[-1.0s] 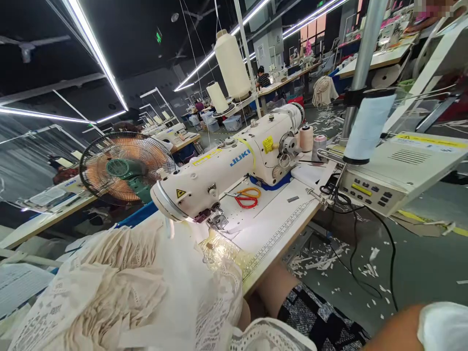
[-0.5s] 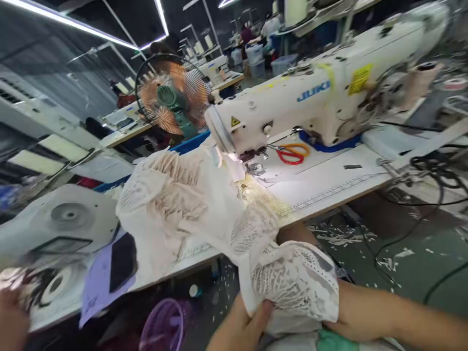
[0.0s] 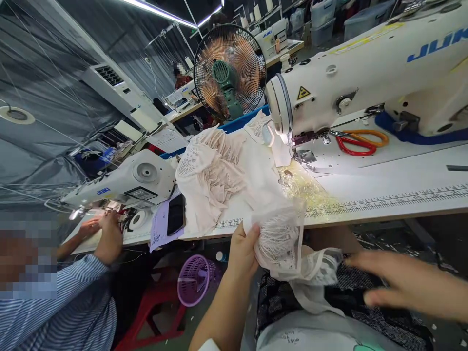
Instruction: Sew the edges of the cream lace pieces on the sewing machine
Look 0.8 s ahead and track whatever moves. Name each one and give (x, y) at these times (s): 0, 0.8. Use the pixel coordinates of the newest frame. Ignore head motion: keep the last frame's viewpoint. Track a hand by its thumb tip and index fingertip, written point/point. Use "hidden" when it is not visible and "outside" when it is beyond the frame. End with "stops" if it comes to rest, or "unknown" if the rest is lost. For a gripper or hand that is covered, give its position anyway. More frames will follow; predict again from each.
cream lace bra piece: (282, 244) (304, 235)
left hand: (260, 224)/(259, 216) (304, 224)/(313, 228)

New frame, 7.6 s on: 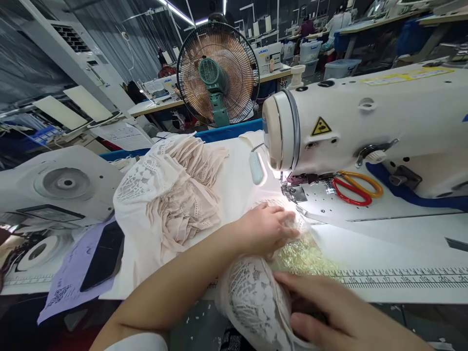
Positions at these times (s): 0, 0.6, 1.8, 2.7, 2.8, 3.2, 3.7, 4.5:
cream lace bra piece: (260, 265) (273, 274) (260, 235) (255, 232) (256, 233) (266, 227) (272, 231) (275, 227)
left hand: (284, 246)/(296, 235) (306, 282)/(305, 247) (283, 218)/(288, 208) (280, 213)/(278, 206) (278, 215)/(275, 215) (269, 200)/(264, 205) (276, 212)/(279, 204) (275, 207)/(280, 203)

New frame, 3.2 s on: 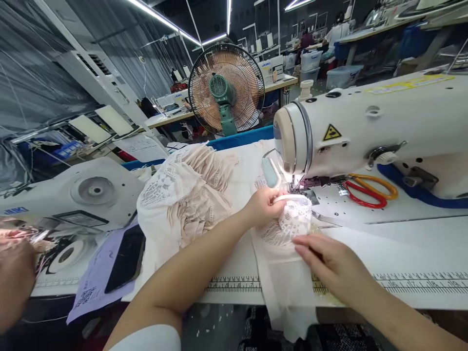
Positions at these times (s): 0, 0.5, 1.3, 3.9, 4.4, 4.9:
cream lace bra piece: (282, 229) (286, 234) (288, 229) (285, 197) (281, 193) (270, 180)
left hand: (282, 203)/(278, 207) (289, 215)/(291, 207) (288, 210)/(292, 207) (305, 226)/(301, 217) (310, 245)/(309, 242) (300, 226)/(301, 227)
right hand: (302, 249)/(290, 248) (314, 240)/(302, 228) (317, 231)/(302, 222) (340, 256)/(333, 256) (333, 248)/(322, 247) (324, 237)/(306, 224)

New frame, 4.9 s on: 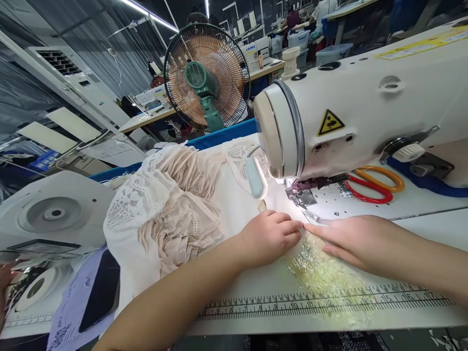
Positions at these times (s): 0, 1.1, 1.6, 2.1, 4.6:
cream lace bra piece: (260, 183) (246, 159) (234, 156) (244, 159) (244, 159)
cream lace bra piece: (128, 210) (128, 210) (128, 210) (120, 229) outside
left hand: (298, 237)/(299, 236) (277, 210)/(282, 204) (260, 192)/(259, 179) (89, 224)/(96, 231) unknown
right hand: (325, 244)/(305, 230) (315, 252)/(299, 231) (317, 256)/(300, 234) (314, 254)/(302, 237) outside

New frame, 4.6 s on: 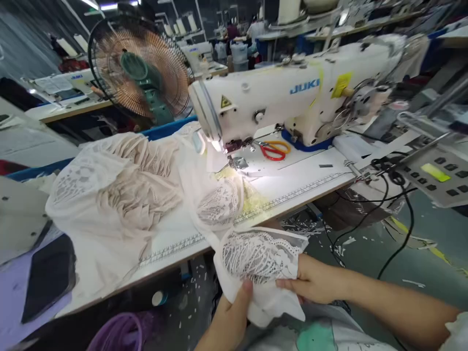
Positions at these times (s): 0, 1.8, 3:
cream lace bra piece: (238, 239) (244, 229) (275, 246)
right hand: (276, 285)/(287, 294) (246, 205)/(258, 207) (283, 273)/(270, 267)

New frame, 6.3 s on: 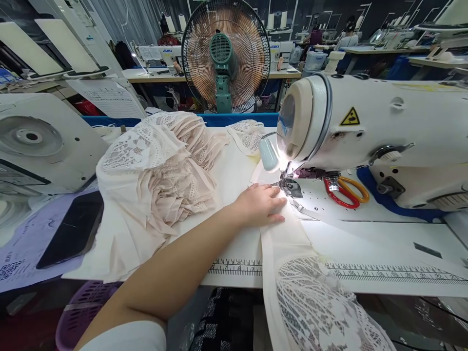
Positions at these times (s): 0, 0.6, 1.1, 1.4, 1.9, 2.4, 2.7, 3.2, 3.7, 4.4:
cream lace bra piece: (314, 297) (312, 290) (286, 275) (279, 259) (275, 248) (271, 235) (272, 232) (269, 232) (265, 242) (259, 231)
left hand: (283, 220)/(284, 202) (286, 220)/(283, 209) (297, 232)/(286, 222) (295, 229)/(285, 219) (293, 220)/(286, 211) (291, 216)/(283, 201) (288, 218)/(278, 195) (269, 222)/(280, 223) (284, 236)/(290, 228) (279, 217)/(287, 213)

